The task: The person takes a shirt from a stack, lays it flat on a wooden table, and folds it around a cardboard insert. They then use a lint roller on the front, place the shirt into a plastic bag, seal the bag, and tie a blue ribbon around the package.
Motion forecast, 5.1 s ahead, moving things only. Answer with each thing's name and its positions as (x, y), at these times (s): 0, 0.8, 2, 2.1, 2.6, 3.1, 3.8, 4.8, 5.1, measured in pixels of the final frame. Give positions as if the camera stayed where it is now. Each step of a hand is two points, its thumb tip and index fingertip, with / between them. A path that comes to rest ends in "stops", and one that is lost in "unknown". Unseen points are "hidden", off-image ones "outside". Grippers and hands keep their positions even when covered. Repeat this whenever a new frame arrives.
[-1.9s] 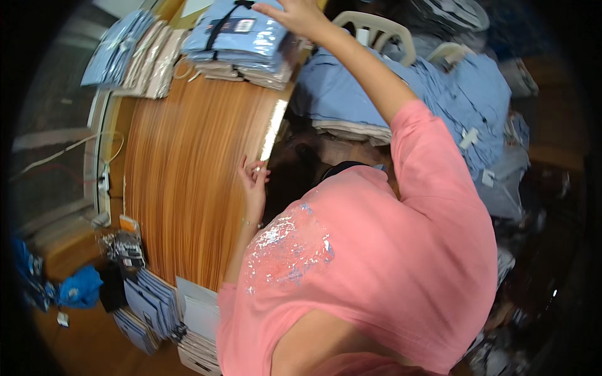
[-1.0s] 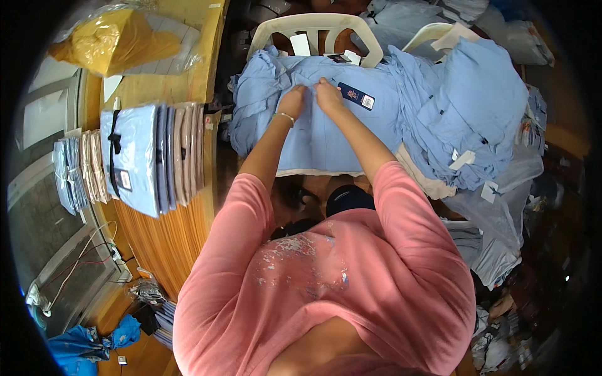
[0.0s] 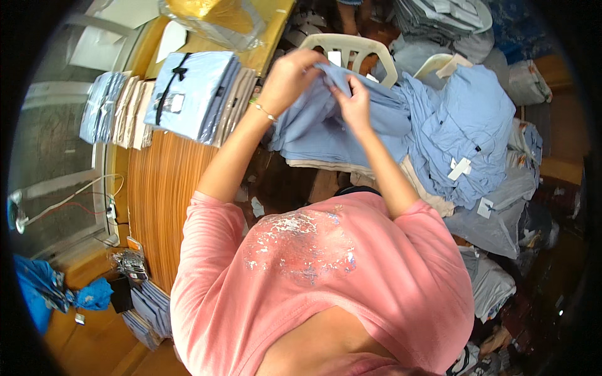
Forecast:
light blue button shirt: (325, 118) (316, 124) (319, 142) (317, 143) (355, 119) (436, 108) (353, 147) (168, 281) (159, 251)
left hand: (317, 71)/(323, 63) (295, 89)/(292, 83) (296, 172)/(295, 170) (314, 182)/(315, 180) (311, 171)/(301, 146) (356, 134)/(354, 133) (286, 188)/(286, 186) (147, 347)/(147, 345) (96, 284)/(97, 282)
right hand: (327, 91)/(336, 82) (327, 102)/(332, 92) (327, 159)/(319, 150) (314, 137)/(302, 128) (447, 54)/(427, 33) (545, 68)/(533, 50) (393, 201)/(390, 198) (128, 163)/(128, 156) (79, 123)/(81, 118)

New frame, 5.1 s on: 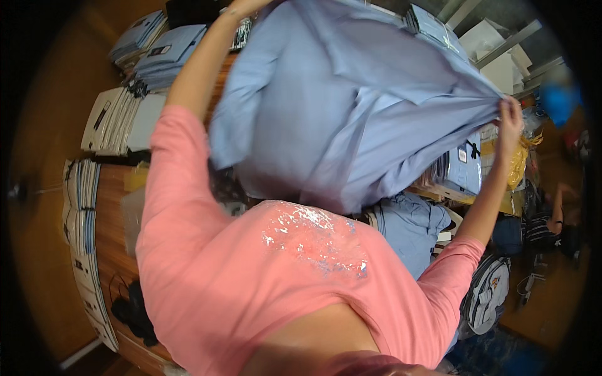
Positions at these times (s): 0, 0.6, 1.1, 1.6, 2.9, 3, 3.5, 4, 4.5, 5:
light blue button shirt: (339, 108) (303, 71) (290, 68) (294, 85) (287, 97) (285, 96) (270, 83) stops
cardboard insert sheet: hidden (155, 120) (155, 120) (155, 120) (155, 120) (155, 120) (151, 132) (266, 77) (261, 114) (257, 116)
left hand: outside (224, 25)/(215, 19) (238, 117)/(231, 116) (227, 143)/(214, 126) (245, 97)/(243, 85) (245, 98)/(244, 87) (151, 157)/(145, 163) (227, 105)/(225, 98) (241, 136)/(238, 113) (242, 134)/(237, 118)
right hand: (504, 102)/(501, 98) (270, 102)/(269, 94) (349, 127)/(358, 115) (359, 158)/(371, 140) (368, 131)/(377, 118) (368, 132)/(378, 119) (326, 111)/(332, 95) (293, 85)/(295, 78) (283, 110)/(283, 110) (279, 111)/(285, 98)

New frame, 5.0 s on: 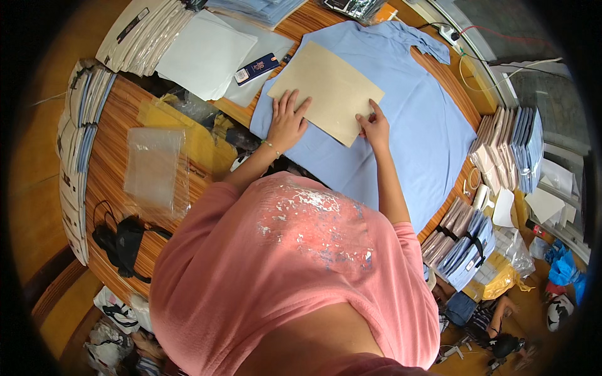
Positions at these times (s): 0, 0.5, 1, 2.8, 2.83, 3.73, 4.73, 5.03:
light blue button shirt: (386, 132) (386, 132) (403, 153) (381, 106) (384, 106) (410, 136) (421, 169) (411, 156)
cardboard insert sheet: (326, 93) (298, 60) stops
left hand: (305, 119)/(309, 98) (288, 155)/(295, 157) (258, 147)/(259, 150) (318, 76)/(317, 58) (321, 76)/(319, 60) (312, 99)/(307, 79) (317, 113)/(325, 96) (327, 104)/(337, 88)
right hand: (358, 117)/(370, 103) (384, 238)/(377, 236) (394, 249)/(395, 245) (430, 31)/(430, 35) (433, 33)/(433, 37) (427, 191)/(437, 185) (414, 236)/(415, 237) (426, 208)/(436, 205)

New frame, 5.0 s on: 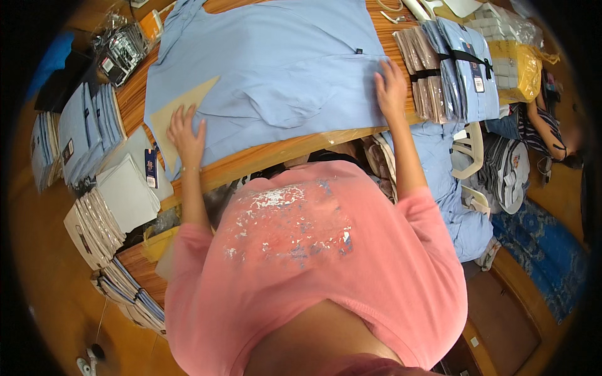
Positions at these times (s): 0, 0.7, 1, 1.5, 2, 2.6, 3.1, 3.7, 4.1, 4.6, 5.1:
light blue button shirt: (273, 80) (272, 78) (263, 97) (247, 119) (208, 146) (250, 123) (276, 110) (284, 107) (272, 120) (258, 121) (244, 125)
left hand: (205, 122)/(194, 106) (157, 58)/(152, 56) (151, 131)/(150, 123) (208, 175)/(204, 168) (166, 137)/(179, 124) (184, 139)/(177, 134) (225, 121)/(218, 107) (339, 101)/(333, 78) (310, 93)/(318, 88) (342, 122)/(320, 95) (317, 132)/(306, 114)
right hand: (379, 76)/(384, 64) outside (417, 54)/(411, 44) (258, 61)/(242, 62) (214, 160)/(203, 153) (335, 83)/(339, 86) (365, 68)/(373, 67) (381, 85)/(394, 81) (360, 95)/(352, 72) (349, 91)/(337, 80) (330, 78)/(314, 80)

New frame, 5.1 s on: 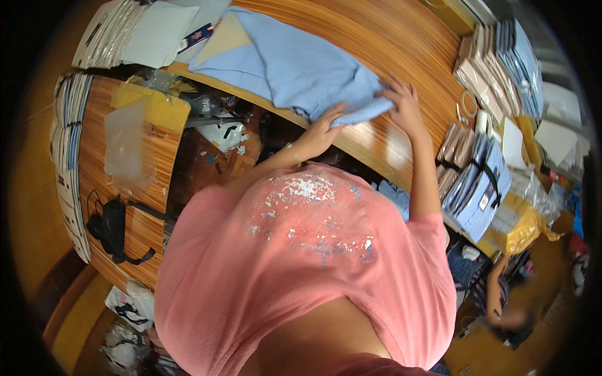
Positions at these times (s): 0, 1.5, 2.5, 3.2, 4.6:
light blue button shirt: (301, 70) (295, 74) (310, 44) (320, 93) (322, 92)
left hand: (343, 127)/(347, 109) (232, 48)/(236, 50) (248, 8)/outside (265, 90)/(268, 85) (317, 34)/(318, 39)
right hand: (388, 105)/(378, 95) (299, 21)/(297, 22) (356, 14)/(362, 7) (341, 140)/(342, 140) (326, 142)/(337, 137)

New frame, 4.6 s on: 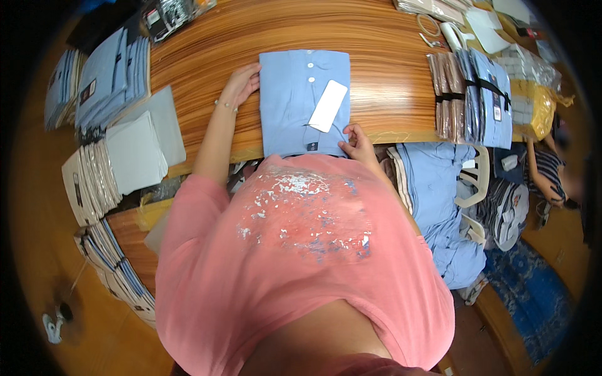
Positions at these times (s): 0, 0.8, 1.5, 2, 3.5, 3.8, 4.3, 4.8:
white lint roller: (454, 37) (454, 37) (454, 37) (324, 97) (409, 27) stops
left hand: (262, 63)/(266, 66) (257, 61)/(263, 59) (340, 130)/(346, 121) (329, 138)/(339, 120) (328, 108)/(321, 96) (312, 97)/(313, 91) (175, 130)/(166, 129) (159, 213)/(158, 215)
right hand: (339, 145)/(345, 134) (380, 90)/(380, 86) (461, 32)/(461, 32) (329, 98)/(321, 100) (405, 40)/(404, 37) (327, 91)/(325, 76) (305, 80)/(304, 59) (185, 181)/(179, 179)

